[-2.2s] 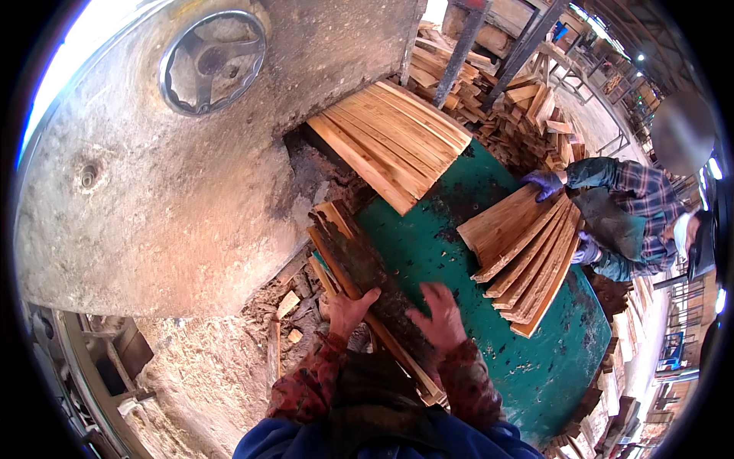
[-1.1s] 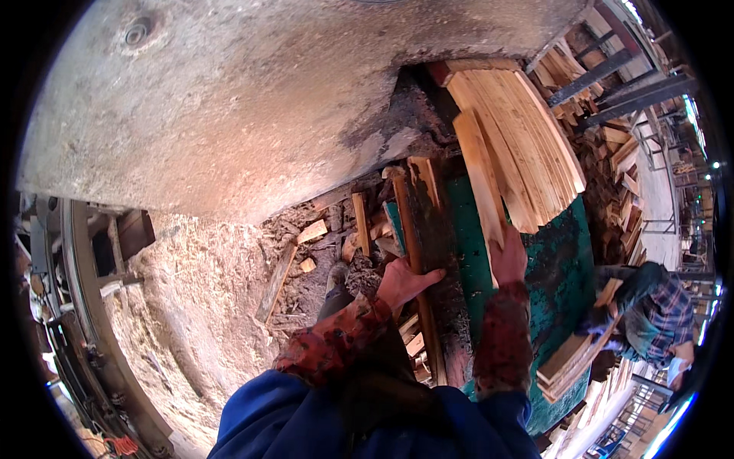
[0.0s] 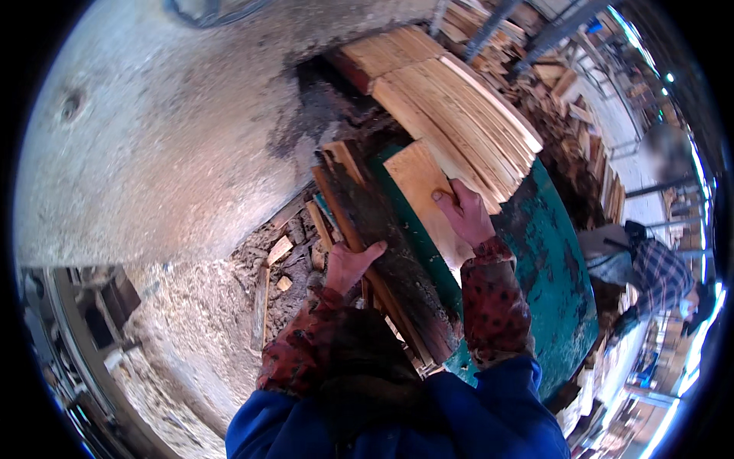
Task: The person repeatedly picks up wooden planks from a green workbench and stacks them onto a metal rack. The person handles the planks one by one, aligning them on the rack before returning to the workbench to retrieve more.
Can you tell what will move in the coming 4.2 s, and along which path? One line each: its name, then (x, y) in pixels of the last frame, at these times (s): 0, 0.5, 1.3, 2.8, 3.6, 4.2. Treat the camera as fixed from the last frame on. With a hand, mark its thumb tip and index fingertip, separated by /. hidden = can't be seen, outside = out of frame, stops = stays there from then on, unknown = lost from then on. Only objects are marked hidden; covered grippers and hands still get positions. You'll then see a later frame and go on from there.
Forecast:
stack of bark-covered slabs: (382, 252) (381, 253) (375, 264) (377, 260) (383, 257) (372, 236)
short pale wooden plank: (430, 207) (459, 225) (544, 327) stops
pale wooden plank: (427, 138) (427, 138) (429, 275) (460, 299) (543, 282) (543, 282)
left hand: (382, 243)/(375, 240) (380, 244)/(368, 246) (373, 240)/(353, 247) (368, 241)/(342, 234) (372, 251)/(365, 243) (385, 258)/(377, 257)
right hand: (434, 195)/(449, 201) (495, 205)/(483, 226) (417, 261)/(429, 253) (484, 313)/(488, 296) (389, 285)/(406, 261) (438, 242)/(465, 225)

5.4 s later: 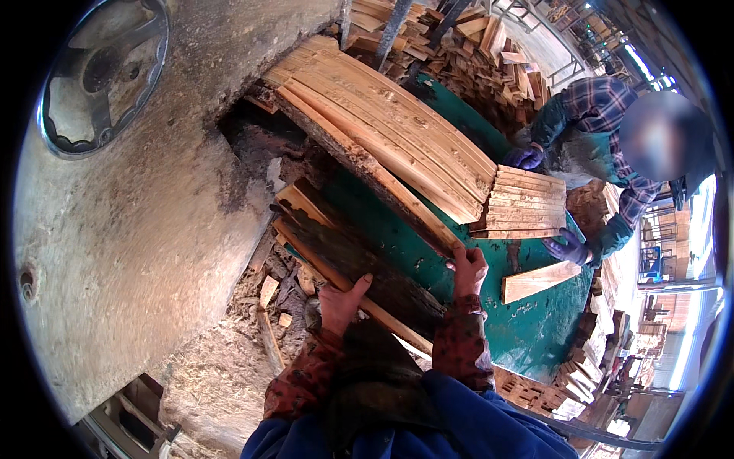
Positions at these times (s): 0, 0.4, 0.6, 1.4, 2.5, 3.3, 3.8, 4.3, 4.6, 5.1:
stack of bark-covered slabs: (358, 266) (358, 270) (356, 274) (356, 268) (337, 274) (326, 262) (331, 259) (346, 265) (346, 282) (344, 276)
bark slab with reddish end: (369, 170) (372, 204) (372, 204) (385, 201) (333, 231) (352, 232) stops
thin dark bark slab: hidden hidden (268, 109) (268, 109) (268, 109) (305, 131) (314, 148) (352, 192) (339, 239) (343, 250)
left hand: (368, 276)/(359, 277) (367, 275)/(358, 279) (365, 275)/(357, 279) (368, 276)/(355, 268) (352, 274)/(347, 270) (354, 270)/(349, 266) (358, 273)/(348, 264) (354, 271)/(344, 263) (342, 272)/(339, 274) (351, 267)/(342, 263)
right hand: (457, 245)/(458, 254) (463, 250)/(469, 259) (460, 258)/(478, 257) (419, 255)/(425, 238) (377, 275)/(386, 238) (361, 179)/(384, 160) (365, 198)/(372, 184) (443, 267)/(441, 256) (457, 308)/(451, 294) (460, 320)/(462, 302)

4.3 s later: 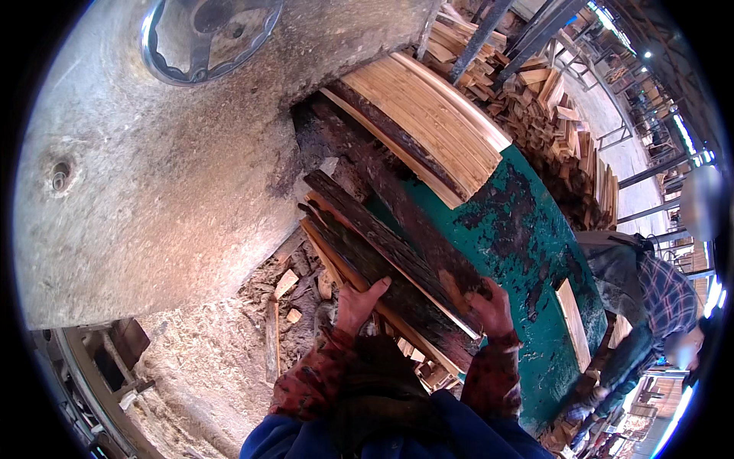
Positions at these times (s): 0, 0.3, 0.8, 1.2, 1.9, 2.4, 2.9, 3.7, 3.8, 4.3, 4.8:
stack of bark-covered slabs: (378, 273) (373, 289) (375, 282) (377, 274) (383, 272) (385, 269) (384, 265) (359, 254) (364, 254) stops
thin dark bark slab: (401, 207) (376, 248) (375, 260) (376, 256) (363, 250) (363, 250) (363, 250) (363, 250) (363, 250) hidden hidden
narrow dark bark slab: hidden hidden hidden hidden hidden hidden (317, 112) (317, 112) (317, 112) (318, 119) (328, 127)
left hand: (386, 280)/(377, 271) (374, 278)/(368, 280) (385, 275)/(376, 269) (380, 273)/(367, 268) (379, 272)/(362, 274) (381, 273)/(367, 271) (385, 273)/(371, 269) (390, 278)/(377, 271) (394, 279)/(380, 272) (394, 277)/(386, 267) (395, 279)/(386, 267)
right hand: (470, 295)/(470, 285) (472, 338)/(469, 324) (471, 351)/(477, 336) (430, 330)/(444, 306) (415, 322)/(428, 298) (417, 321)/(429, 299) (416, 322)/(428, 300) (370, 238)/(373, 210) (361, 203)/(363, 179) (326, 149)/(324, 131) (327, 148)/(323, 122)

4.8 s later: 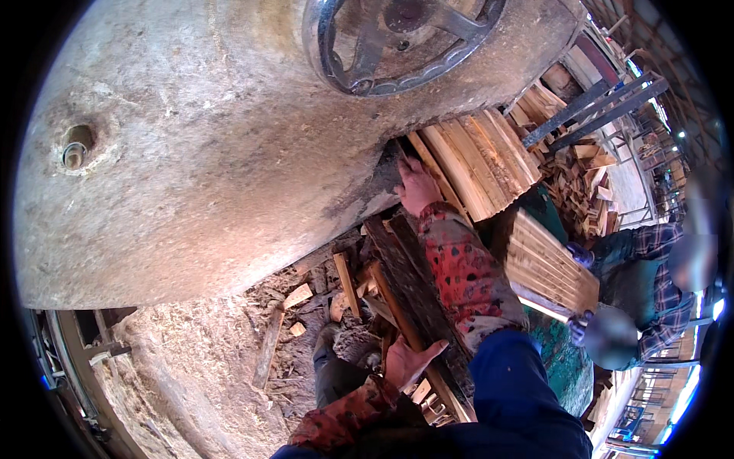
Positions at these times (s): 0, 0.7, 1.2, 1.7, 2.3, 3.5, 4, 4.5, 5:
stack of bark-covered slabs: (419, 308) (419, 320) (418, 333) (424, 332) (421, 315) (417, 329) (426, 329) stops
narrow dark bark slab: (407, 166) (453, 239) (444, 312) (442, 313) (433, 292) hidden hidden hidden hidden
slab with pale face and reddish bark: (436, 174) (436, 174) (436, 174) (436, 174) (437, 213) (455, 291) (462, 311) stops
left hand: (443, 341)/(433, 325) (439, 340)/(420, 326) (433, 335)/(419, 325) stops
right hand: (398, 187)/(401, 158) (493, 319)/(496, 300) (500, 394)/(498, 380) (490, 411)/(488, 397) (457, 297)/(471, 274) (497, 364)/(496, 354) (468, 375)/(478, 357) (471, 371)/(479, 356) (471, 370)/(482, 352)

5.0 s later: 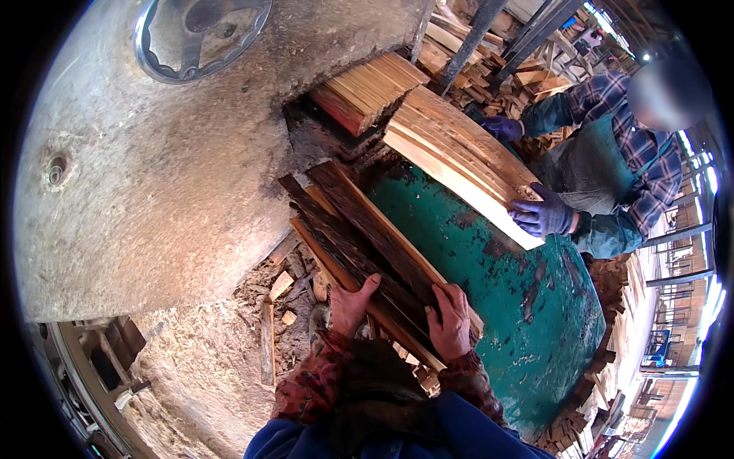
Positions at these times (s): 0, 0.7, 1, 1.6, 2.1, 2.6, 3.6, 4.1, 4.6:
stack of bark-covered slabs: (373, 270) (362, 264) (362, 261) (361, 259) (360, 257) (369, 266) (362, 284) (374, 284) (385, 277)
slab with pale face and reddish bark: (390, 241) (359, 212) (359, 212) (359, 212) (359, 212) (359, 212) hidden hidden hidden
wide reddish-brown bark slab: (337, 110) (337, 110) (337, 110) (358, 113) (358, 121) (372, 159) (378, 248) (378, 244) (388, 242)
right hand: (431, 310)/(437, 288) (390, 224)/(396, 199) (375, 175)/(381, 140) (380, 191)/(390, 154) (372, 162)/(380, 136) (419, 211)/(427, 191) (442, 329)/(457, 289) stops

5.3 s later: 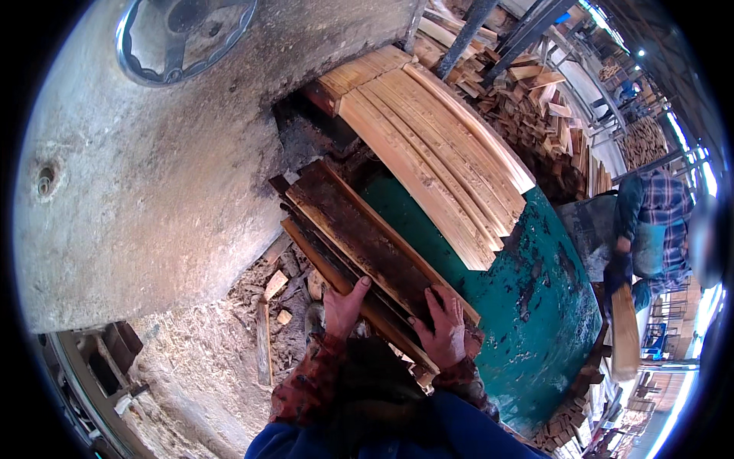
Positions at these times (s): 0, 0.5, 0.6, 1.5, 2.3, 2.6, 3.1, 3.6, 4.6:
wide reddish-brown bark slab: (373, 241) (377, 240) (378, 239) (356, 221) (356, 221) (356, 221) hidden hidden hidden
reddish-brown bark slab: (321, 99) (321, 99) (321, 99) (321, 99) (335, 136) (367, 170) (384, 248) (375, 237) (384, 245)
pale plank with dark bark edge: hidden hidden hidden (370, 126) (370, 126) (370, 126) (370, 126) (370, 126) (394, 181)
right hand: (417, 321)/(429, 292) (419, 319)/(429, 290) (421, 318)/(431, 290) (360, 157)/(384, 128) (367, 159)/(373, 141) (423, 222)/(427, 199) (463, 324)/(468, 300) (420, 297)/(430, 258) (456, 250)/(462, 244)

